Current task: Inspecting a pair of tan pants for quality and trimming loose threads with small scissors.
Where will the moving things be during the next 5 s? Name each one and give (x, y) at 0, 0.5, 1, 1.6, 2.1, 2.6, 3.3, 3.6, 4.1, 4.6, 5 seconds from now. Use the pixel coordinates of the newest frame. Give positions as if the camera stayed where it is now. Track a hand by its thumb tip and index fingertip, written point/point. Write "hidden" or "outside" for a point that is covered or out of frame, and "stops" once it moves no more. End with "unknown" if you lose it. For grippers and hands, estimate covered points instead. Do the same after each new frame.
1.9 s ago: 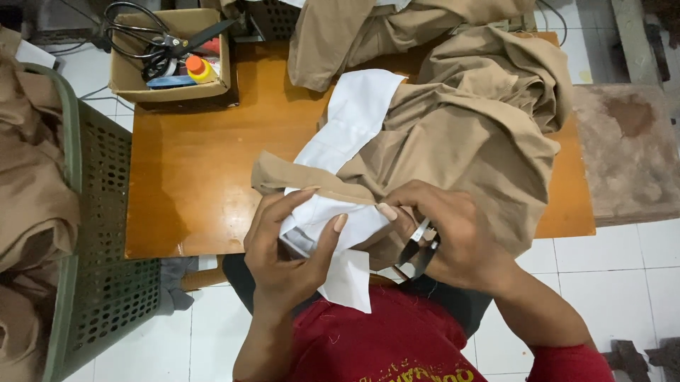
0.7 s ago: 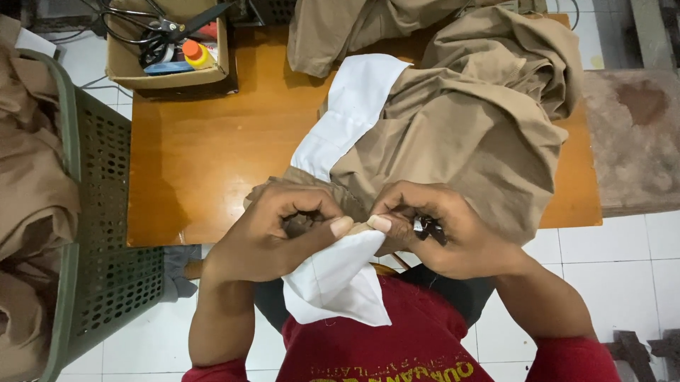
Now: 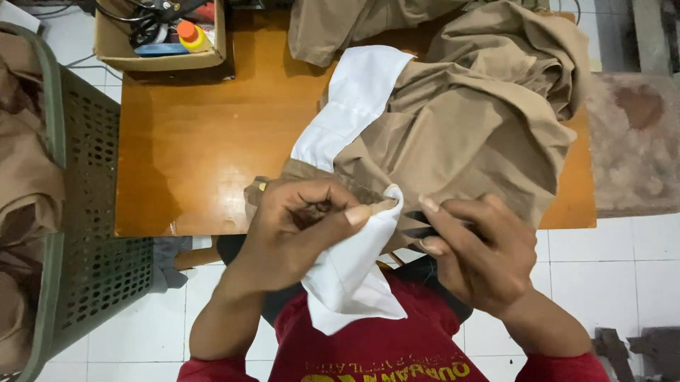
small black thread snips: (427, 225) (424, 231) (422, 233) (423, 232) (447, 230) (437, 227) (397, 153) (381, 170) (477, 197) (459, 238) (443, 211)
left hand: (365, 213)/(362, 227) (390, 228)/(387, 240) (390, 229)/(390, 241) (388, 227)/(386, 243) (384, 219)/(379, 234) (375, 209)/(379, 214) (329, 219)/(332, 226) (312, 239)/(311, 240) (314, 205)/(323, 174) (355, 199)/(362, 182) (352, 211)/(364, 204)
right hand: (434, 241)/(428, 207) (428, 243)/(430, 220) (429, 245)/(430, 222) (431, 239)/(430, 223) (455, 247)/(448, 212) (387, 210)/(389, 203) (360, 168)/(340, 147) (374, 196)/(347, 192) (419, 175)/(421, 179) (422, 192)/(409, 199) (399, 204)/(386, 193)

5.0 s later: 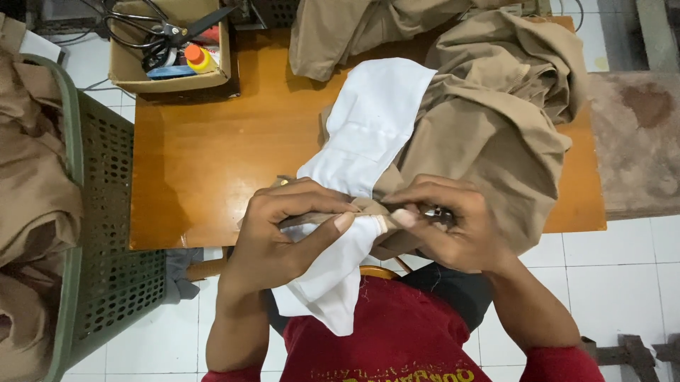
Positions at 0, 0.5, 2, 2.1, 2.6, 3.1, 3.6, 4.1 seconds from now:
small black thread snips: (437, 218) (425, 215) (420, 214) (421, 212) (428, 265) (405, 284) (419, 229) (413, 203)
left hand: (347, 220)/(358, 213) (350, 233)/(361, 218) (360, 249)/(365, 250) (360, 250)/(362, 251) (363, 245)/(364, 239) (363, 236)/(358, 231) (362, 226)/(353, 210) (358, 225)/(355, 214)
right hand: (394, 212)/(381, 202) (382, 218)/(377, 229) (376, 222)/(375, 231) (375, 226)/(375, 231) (373, 246)/(364, 227) (393, 239)/(368, 221) (382, 214)/(369, 202) (370, 206)/(365, 209)

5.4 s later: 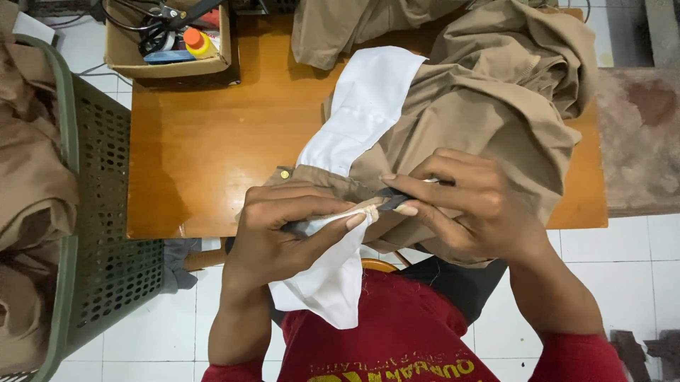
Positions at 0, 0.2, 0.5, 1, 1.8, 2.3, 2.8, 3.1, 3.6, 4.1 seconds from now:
small black thread snips: (397, 197) (393, 199) (392, 200) (390, 201) (399, 210) (411, 223) (420, 227) (427, 216) (443, 221) (462, 242)
left hand: (361, 222)/(356, 208) (362, 223)/(357, 209) (363, 222)/(359, 211) (363, 224)/(359, 213) (361, 223)/(359, 214) (362, 230)/(362, 214) (372, 229)/(363, 208) (347, 247)/(341, 204) (337, 237)/(333, 206) (343, 218)/(346, 208)
right hand: (401, 203)/(388, 180) (396, 203)/(384, 186) (398, 205)/(388, 191) (395, 203)/(384, 190) (400, 217)/(388, 193) (388, 214)/(367, 207) (398, 212)/(386, 207) (379, 221)/(400, 202) (398, 201)/(406, 198) (418, 215)/(419, 210)

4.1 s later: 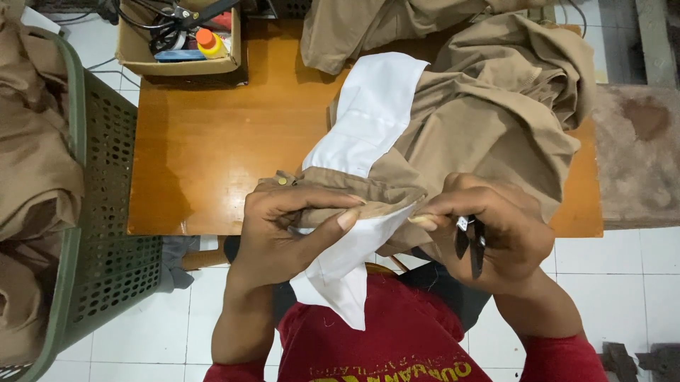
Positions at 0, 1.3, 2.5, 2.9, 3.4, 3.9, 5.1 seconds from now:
small black thread snips: (470, 240) (426, 290) (407, 231) (409, 230) (408, 227) (408, 226) (451, 223)
left hand: (353, 214)/(356, 205) (341, 194)/(346, 183) (373, 217)/(376, 207) (376, 222)/(380, 211) (378, 223)/(384, 210) (381, 225)/(385, 212) (367, 213)/(370, 200)
right hand: (428, 213)/(429, 208) (411, 277)/(397, 277) (421, 239)/(405, 216) (419, 239)/(402, 230) (415, 231)/(395, 228) (416, 234)/(398, 230) (426, 236)/(404, 231)

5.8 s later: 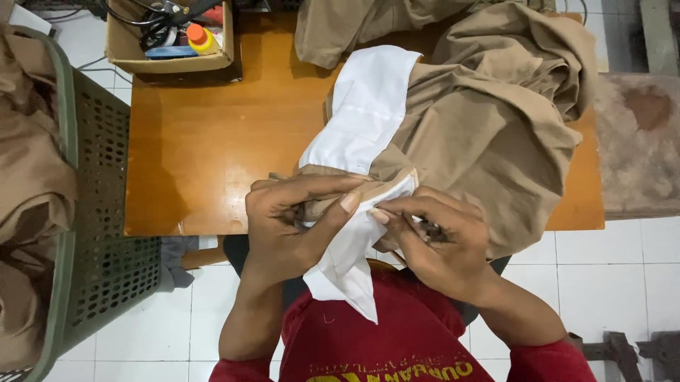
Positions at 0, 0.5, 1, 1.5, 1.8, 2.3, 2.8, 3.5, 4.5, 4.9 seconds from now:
small black thread snips: (430, 229) (444, 244) (457, 146) (371, 167) (420, 135) (458, 175) (459, 172) (400, 243) (396, 245) (388, 240)
left hand: (354, 197)/(359, 182) (324, 182)/(326, 167) (306, 198)/(308, 181) (309, 227)/(304, 206) (294, 200)/(284, 182) (328, 195)/(329, 157) (355, 241)/(346, 233) (354, 230)/(354, 219) (359, 233)/(358, 213) (353, 223)/(358, 215)
right hand: (381, 212)/(379, 209) (405, 260)/(399, 256) (408, 169)/(400, 154) (379, 188)/(360, 190) (391, 152)/(390, 159) (417, 182)/(413, 181) (419, 171)/(419, 172) (391, 248)/(378, 240) (384, 244)/(379, 241) (390, 250)/(377, 223)

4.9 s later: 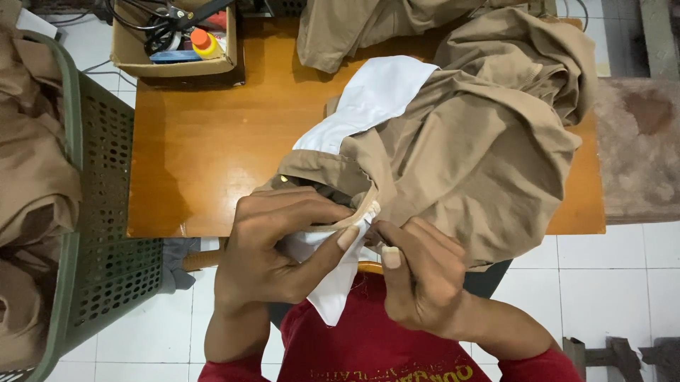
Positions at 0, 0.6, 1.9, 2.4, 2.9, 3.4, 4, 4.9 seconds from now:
small black thread snips: (389, 244) (387, 243) (432, 259) (424, 256) (440, 240) (410, 223) (408, 219) (419, 217)
left hand: (355, 228)/(360, 219) (356, 227)/(356, 224) (360, 229)/(359, 220) (370, 223)/(377, 213) (374, 214)/(371, 207) (390, 221)/(392, 213) (386, 221)/(389, 210) (342, 189)/(344, 177)
right hand: (391, 254)/(378, 227) (384, 251)/(380, 230) (370, 250)/(411, 225) (402, 208)/(392, 214) (425, 243)/(440, 199) (407, 227)/(418, 205) (407, 222)/(416, 202) (379, 224)/(379, 206)

